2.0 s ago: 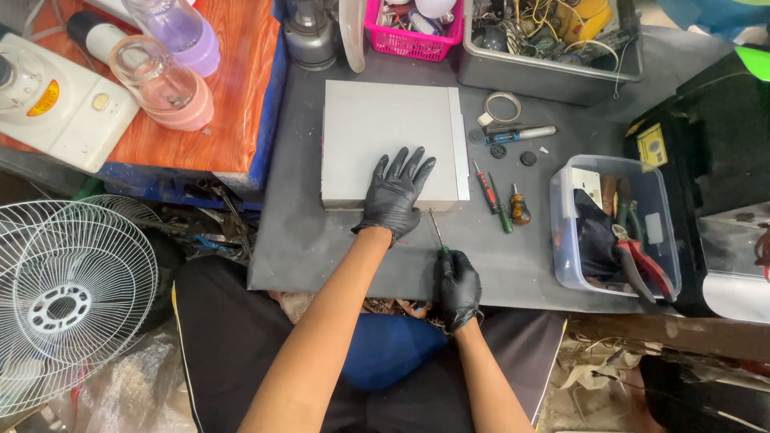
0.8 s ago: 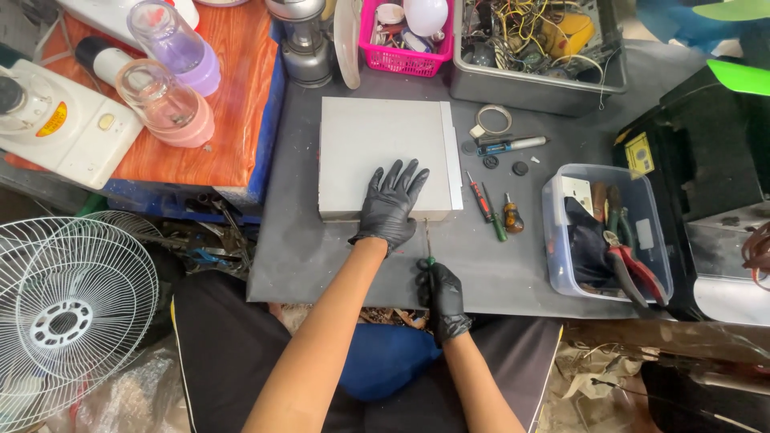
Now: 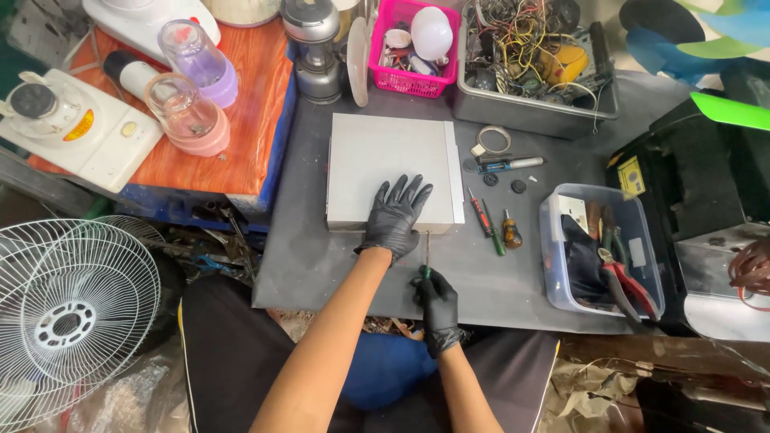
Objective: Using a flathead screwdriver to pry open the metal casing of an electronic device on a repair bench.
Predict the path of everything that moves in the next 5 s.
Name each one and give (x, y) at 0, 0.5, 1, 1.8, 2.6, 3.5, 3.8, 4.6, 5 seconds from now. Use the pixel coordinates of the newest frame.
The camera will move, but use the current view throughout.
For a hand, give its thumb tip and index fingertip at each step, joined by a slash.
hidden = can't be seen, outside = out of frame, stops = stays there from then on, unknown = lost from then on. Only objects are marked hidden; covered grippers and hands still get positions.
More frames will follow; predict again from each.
green-handled flathead screwdriver: (426, 267) (426, 268) (434, 267) (432, 267) (434, 268) (477, 263) (476, 244) (469, 239) (469, 239)
right hand: (424, 278)/(423, 270) (426, 271)/(422, 272) (431, 275)/(438, 266) (437, 273)/(438, 266) (444, 278)/(437, 268) (471, 274)/(480, 260) (472, 248)/(477, 232) (429, 236)/(430, 239) (426, 232)/(426, 234)

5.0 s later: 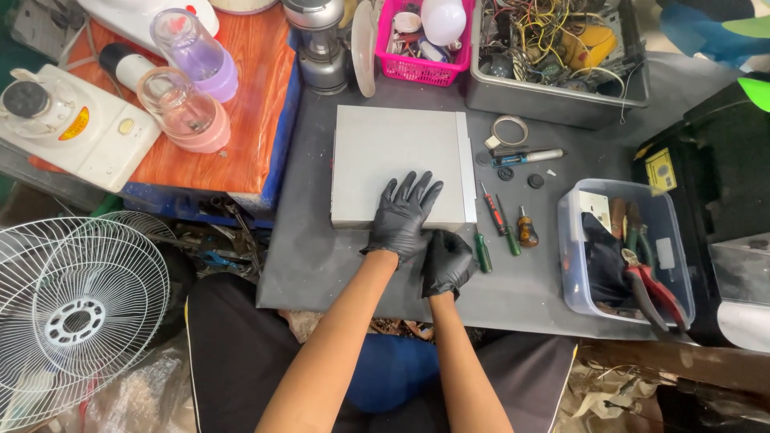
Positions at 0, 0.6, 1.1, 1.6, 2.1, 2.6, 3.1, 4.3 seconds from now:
green-handled flathead screwdriver: (480, 238) (480, 238) (480, 238) (480, 238) (480, 238) (480, 238) hidden (449, 271)
right hand: (435, 230)/(434, 231) (433, 233)/(438, 235) (434, 233)/(435, 235) (441, 238)/(439, 249) (434, 231)/(437, 233) (435, 236)/(440, 242) (478, 239)/(485, 230) (451, 278)/(448, 279)

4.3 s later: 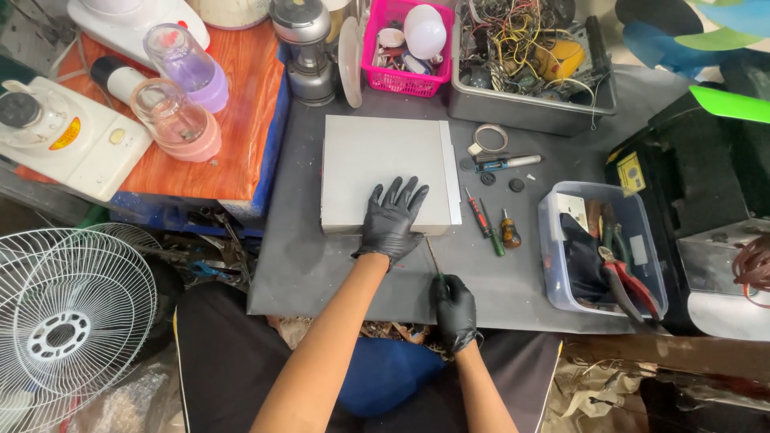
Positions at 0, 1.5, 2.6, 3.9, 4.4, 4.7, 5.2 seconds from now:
right hand: (439, 278)/(436, 280) (438, 282)/(445, 272) (438, 281)/(437, 273) (437, 275)/(443, 269) (436, 273)/(442, 264) (437, 275)/(443, 262) (447, 284)/(449, 271)

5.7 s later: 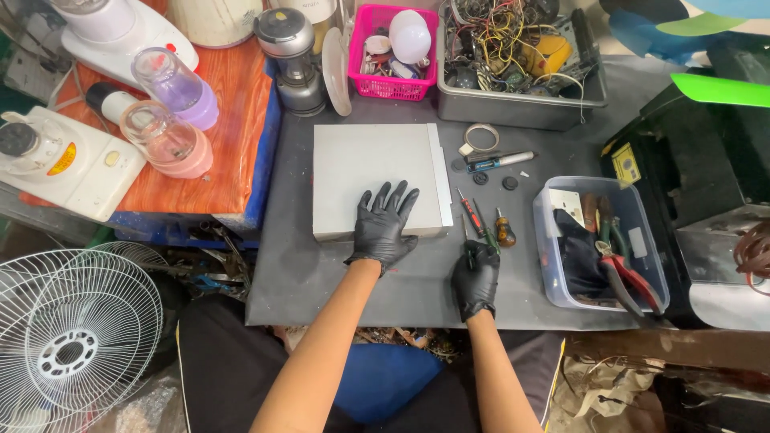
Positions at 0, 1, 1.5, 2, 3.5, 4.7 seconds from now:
green-handled flathead screwdriver: (468, 248) (467, 250) (467, 250) (467, 250) (435, 272) (427, 274)
right hand: (468, 252)/(467, 243) (416, 240)/(418, 242) (418, 239)/(421, 244) (419, 241)/(422, 242) (439, 279)/(439, 280) (428, 278)/(430, 280)

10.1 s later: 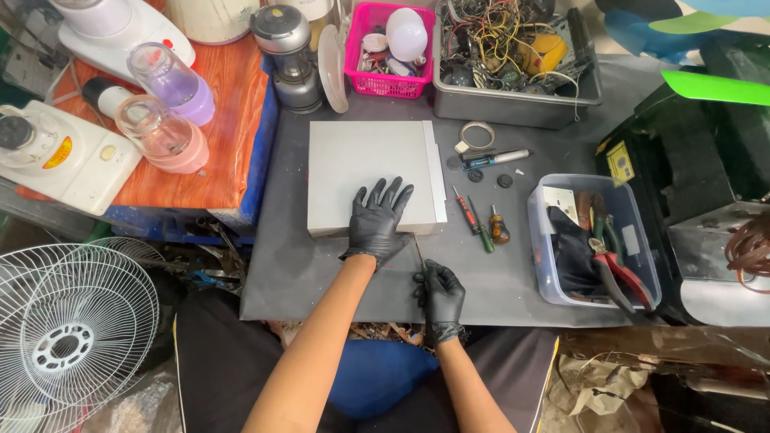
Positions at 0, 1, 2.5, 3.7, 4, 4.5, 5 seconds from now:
green-handled flathead screwdriver: (423, 268) (423, 267) (459, 263) (444, 252) stops
small red-handled screwdriver: (466, 210) (466, 210) (466, 210) (473, 208) (470, 215) (488, 223) (470, 232)
right hand: (428, 267)/(425, 265) (426, 269)/(427, 263) (458, 270)/(463, 255) (473, 220)/(477, 213) (468, 228)/(468, 221) (479, 238)/(483, 229) (477, 245)/(479, 234)

